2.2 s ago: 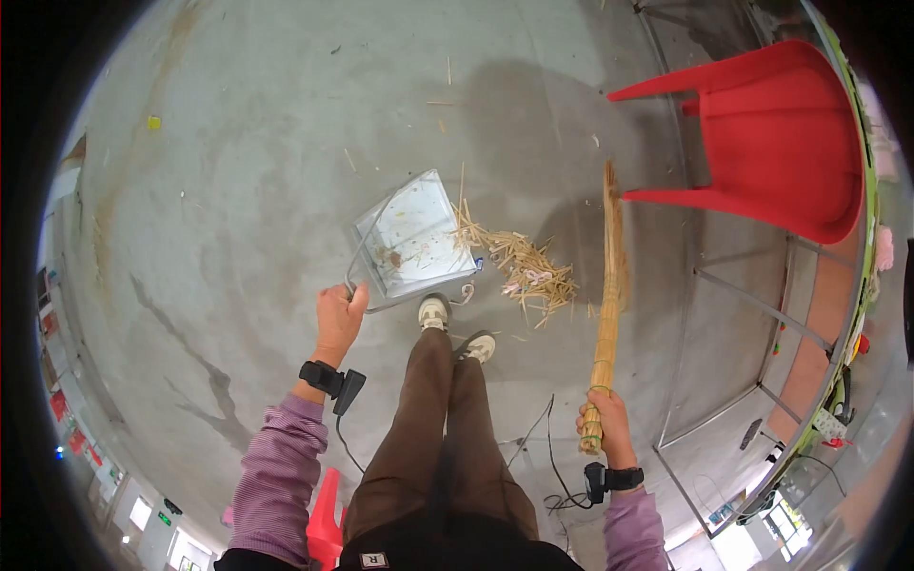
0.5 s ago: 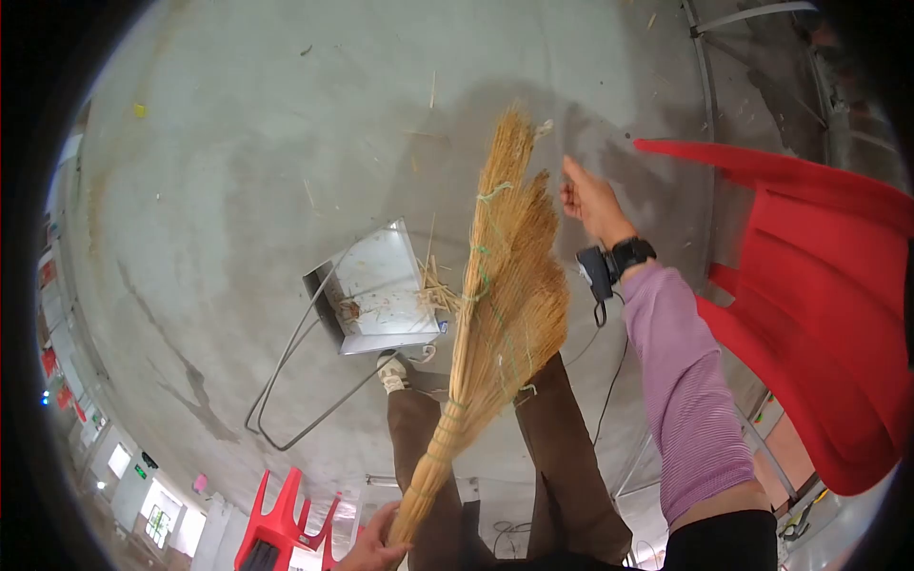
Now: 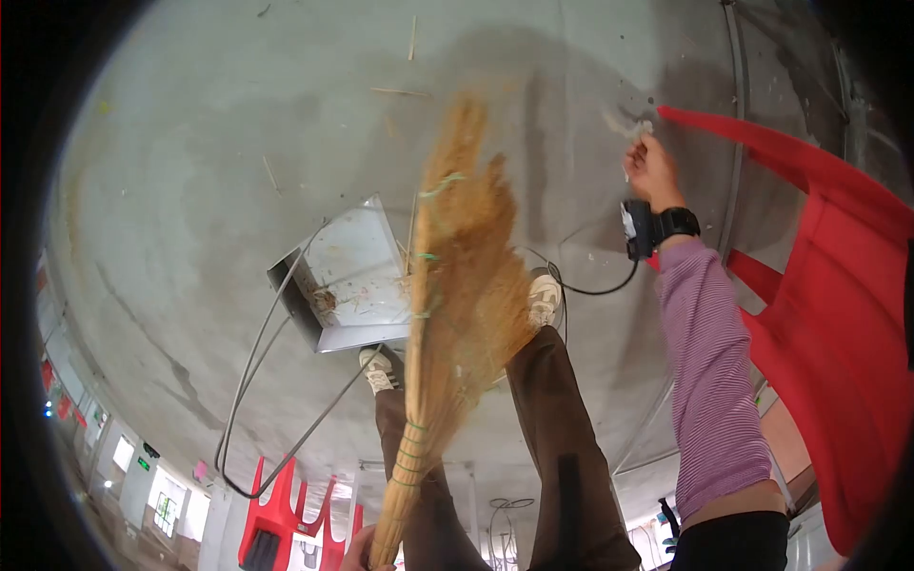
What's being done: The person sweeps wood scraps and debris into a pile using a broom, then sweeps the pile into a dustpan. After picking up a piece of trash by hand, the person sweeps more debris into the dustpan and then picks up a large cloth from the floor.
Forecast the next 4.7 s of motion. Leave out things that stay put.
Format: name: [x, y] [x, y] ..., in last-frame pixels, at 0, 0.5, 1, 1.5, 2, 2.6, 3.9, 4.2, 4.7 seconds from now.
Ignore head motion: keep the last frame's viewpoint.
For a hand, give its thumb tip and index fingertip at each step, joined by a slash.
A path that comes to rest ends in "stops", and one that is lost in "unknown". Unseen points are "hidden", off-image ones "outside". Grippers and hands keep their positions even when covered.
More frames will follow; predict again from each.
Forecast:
straw broom: [443, 335] [403, 339] [398, 337] [406, 347] [388, 365] [327, 469] [332, 492] [336, 489] [341, 487]
crumpled white scrap: [634, 128] [626, 175] [629, 173] [615, 222] [408, 277] [347, 487] [349, 518] stops
left hand: [393, 569]/[376, 527] [384, 533]/[363, 497] [382, 529]/[358, 494] [386, 524]/[368, 489] [378, 527]/[363, 491] [360, 543]/[341, 507] [347, 534]/[355, 518] [351, 532]/[358, 514] [347, 524]/[360, 513]
right hand: [641, 134]/[639, 140] [625, 185]/[630, 183] [625, 177]/[628, 179] [616, 230]/[617, 233] [415, 295]/[418, 276] [355, 499]/[365, 497] [353, 531]/[359, 521] [358, 530]/[366, 524] [357, 536]/[355, 523]

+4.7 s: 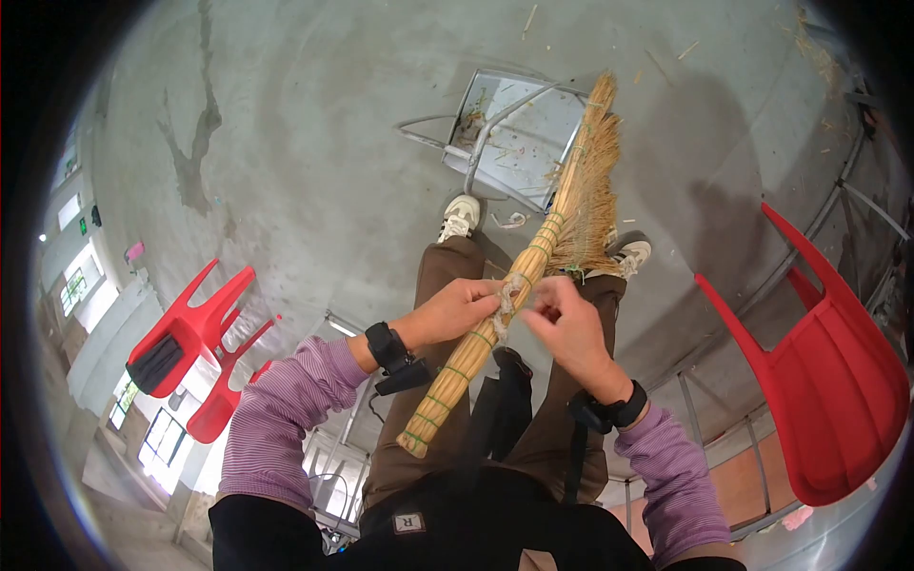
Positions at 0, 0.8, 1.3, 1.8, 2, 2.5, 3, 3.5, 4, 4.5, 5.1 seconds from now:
straw broom: [540, 254] [534, 247] [542, 248] [621, 261] [648, 314] [603, 417] [557, 420] [545, 359] [570, 362] [467, 305] [512, 347]
metal dustpan with long handle: [514, 137] [514, 137] [514, 137] [514, 137] [514, 137] [522, 132] [495, 141] [456, 125] [458, 123] stops
crumpled white scrap: [508, 297] [547, 180] hidden hidden hidden hidden hidden hidden hidden hidden hidden
pile of wood scraps: hidden hidden hidden [579, 226] [579, 226] [579, 226] [579, 226] [589, 221] [584, 238] [527, 196] [479, 171]
left hand: [501, 302]/[516, 298] [500, 310]/[517, 297] [509, 323]/[532, 307] [399, 228]/[405, 194] [429, 190]/[431, 139] [491, 199]/[454, 187] [362, 179]/[338, 182] [347, 157]/[321, 159] [358, 166]/[332, 163] [377, 168]/[345, 168] [364, 163]/[337, 166]
right hand: [528, 314]/[534, 297] [551, 176]/[551, 173] [547, 280]/[526, 292] [634, 329]/[610, 326] [633, 403]/[610, 391] [574, 463]/[559, 454] [553, 433]/[541, 428] [513, 408]/[499, 402] [535, 391]/[527, 391] [414, 370]/[418, 369] [453, 411]/[456, 408]

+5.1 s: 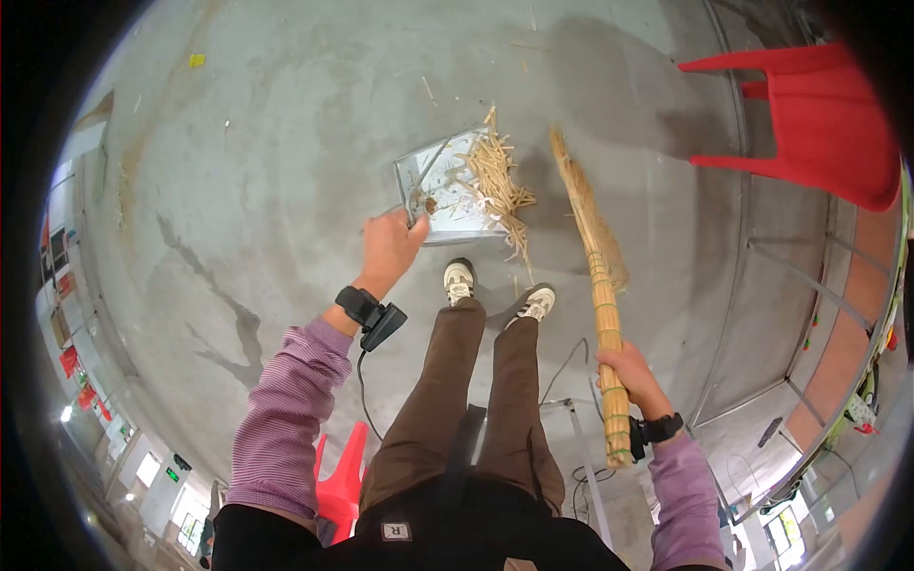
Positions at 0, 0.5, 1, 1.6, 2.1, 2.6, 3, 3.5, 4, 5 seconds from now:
straw broom: [603, 278] [524, 301] [615, 317] [530, 307] [603, 312] [607, 298] [592, 296] [571, 313] [517, 311] [524, 302]
metal dustpan with long handle: [451, 187] [444, 184] [448, 188] [452, 193] [455, 192] [446, 196] [443, 195] [441, 192] [428, 192] [414, 194]
pile of wood scraps: [494, 177] [446, 204] [457, 207] [450, 213] [445, 206] [436, 213] [435, 212] [433, 210] [418, 201] [408, 208]
left hand: [425, 218]/[407, 235] [427, 221]/[410, 239] [427, 222]/[409, 240] [423, 225]/[407, 238] [372, 253]/[355, 270] [378, 258]/[362, 276] [392, 262]/[374, 276] [392, 255]/[376, 272] [387, 255]/[371, 270] [381, 255]/[364, 271]
right hand: [599, 356]/[601, 356] [562, 416]/[567, 414] [610, 382]/[610, 386] [569, 424]/[570, 420] [600, 395]/[600, 397] [604, 358]/[603, 364] [601, 383]/[599, 386] [564, 397]/[569, 396] [548, 421]/[568, 410] [546, 404]/[560, 402]

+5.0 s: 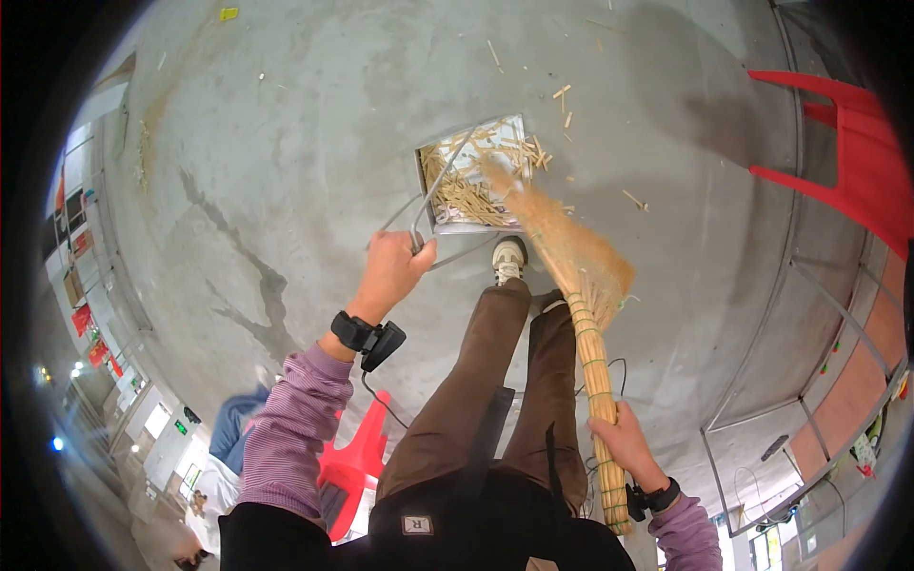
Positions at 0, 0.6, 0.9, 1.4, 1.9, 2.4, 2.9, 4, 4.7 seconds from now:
straw broom: [581, 307] [654, 294] [651, 304] [539, 317] [611, 364] [626, 396] [552, 324] [467, 261] [578, 335]
metal dustpan with long handle: [474, 174] [475, 173] [475, 175] [481, 189] [492, 213] [478, 213] [446, 215] [372, 199] [358, 192]
pile of wood scraps: [466, 190] [467, 188] [467, 189] [464, 201] [474, 201] [471, 200] [450, 198] [392, 193] [383, 193]
curled white string: [551, 238] [551, 238] [551, 238] [551, 238] [551, 238] [551, 238] [538, 241] [513, 154] [474, 120]
left hand: [430, 243]/[408, 259] [431, 242]/[409, 258] [431, 243]/[410, 260] [431, 241]/[412, 258] [427, 238]/[410, 250] [430, 240]/[412, 247] [382, 240]/[365, 250] [299, 221]/[300, 240] [299, 225]/[302, 241]
right hand: [593, 421]/[604, 417] [648, 384]/[637, 389] [633, 370]/[629, 377] [562, 421]/[565, 421] [616, 468]/[611, 464] [606, 439]/[595, 441] [542, 360]/[525, 358] [469, 321]/[466, 319] [556, 366]/[556, 370]

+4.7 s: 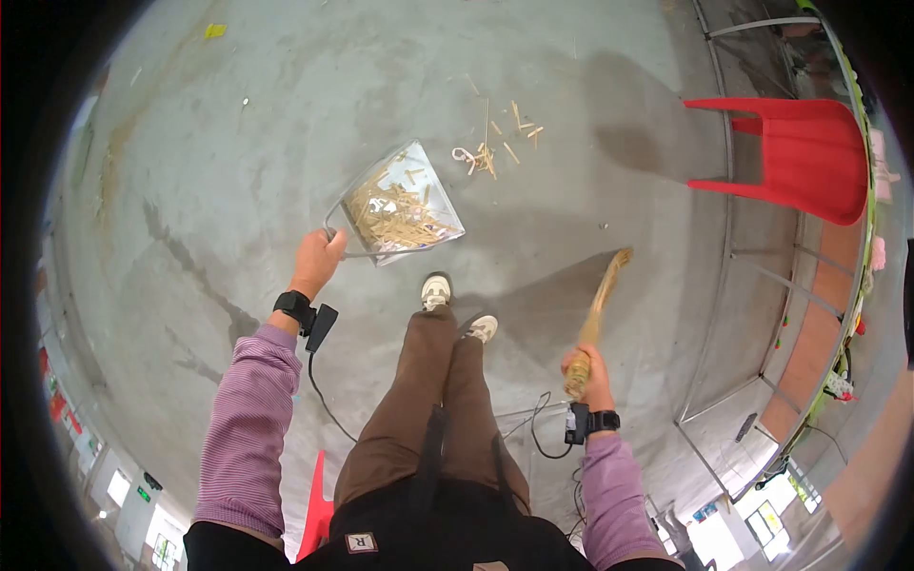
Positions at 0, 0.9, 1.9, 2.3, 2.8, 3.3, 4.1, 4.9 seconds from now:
straw broom: [594, 317] [597, 134] [571, 174] [565, 199] [389, 54] [504, 122] [391, 61] outside
metal dustpan with long handle: [401, 204] [398, 190] [394, 175] [370, 188] [332, 210] [321, 226] [328, 225] [329, 147]
pile of wood scraps: [394, 217] [391, 202] [390, 187] [366, 201] [332, 222] [320, 240] [328, 236] [327, 158]
curled white string: [466, 157] [466, 157] [466, 157] [466, 157] [414, 101] [390, 65] stops
left hand: [340, 233]/[336, 252] [339, 237]/[335, 257] [337, 235]/[334, 251] [342, 240]/[333, 256] [306, 296]/[303, 316] [309, 316]/[308, 334] [309, 312]/[311, 325] [298, 231]/[301, 249]
right hand: [581, 346]/[580, 351] [568, 220]/[567, 227] [623, 307]/[624, 303] [581, 256]/[576, 266] [430, 54]/[424, 65] [547, 160]/[542, 175] [426, 57]/[424, 68] outside

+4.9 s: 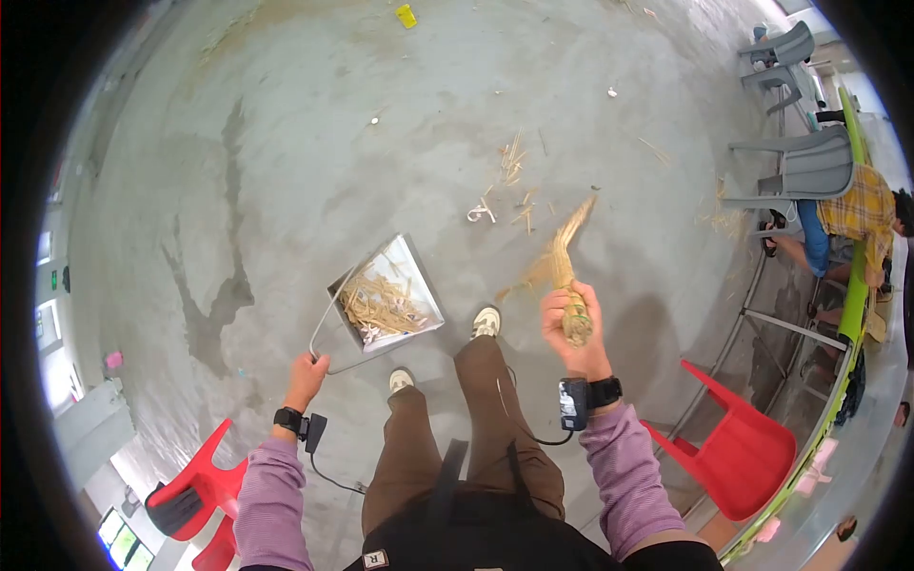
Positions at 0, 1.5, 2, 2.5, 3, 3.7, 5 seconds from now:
straw broom: [561, 260] [689, 200] [645, 211] [609, 220] [556, 133] [603, 237] [561, 267]
metal dustpan with long handle: [386, 294] [438, 230] [442, 224] [424, 228] [406, 233] [408, 232] [388, 230]
pile of wood scraps: [378, 304] [432, 237] [437, 233] [420, 238] [401, 240] [403, 238] [384, 240]
left hand: [324, 358]/[319, 369] [363, 284]/[356, 301] [364, 285]/[359, 302] [364, 285]/[360, 301] [361, 282]/[358, 299] [379, 282]/[371, 300] [369, 281]/[363, 300]
right hand: [579, 285]/[571, 293] [684, 235]/[682, 246] [653, 294]/[655, 299] [659, 340]/[661, 335] [587, 201]/[595, 206] [659, 356]/[663, 351] [630, 403]/[643, 390]

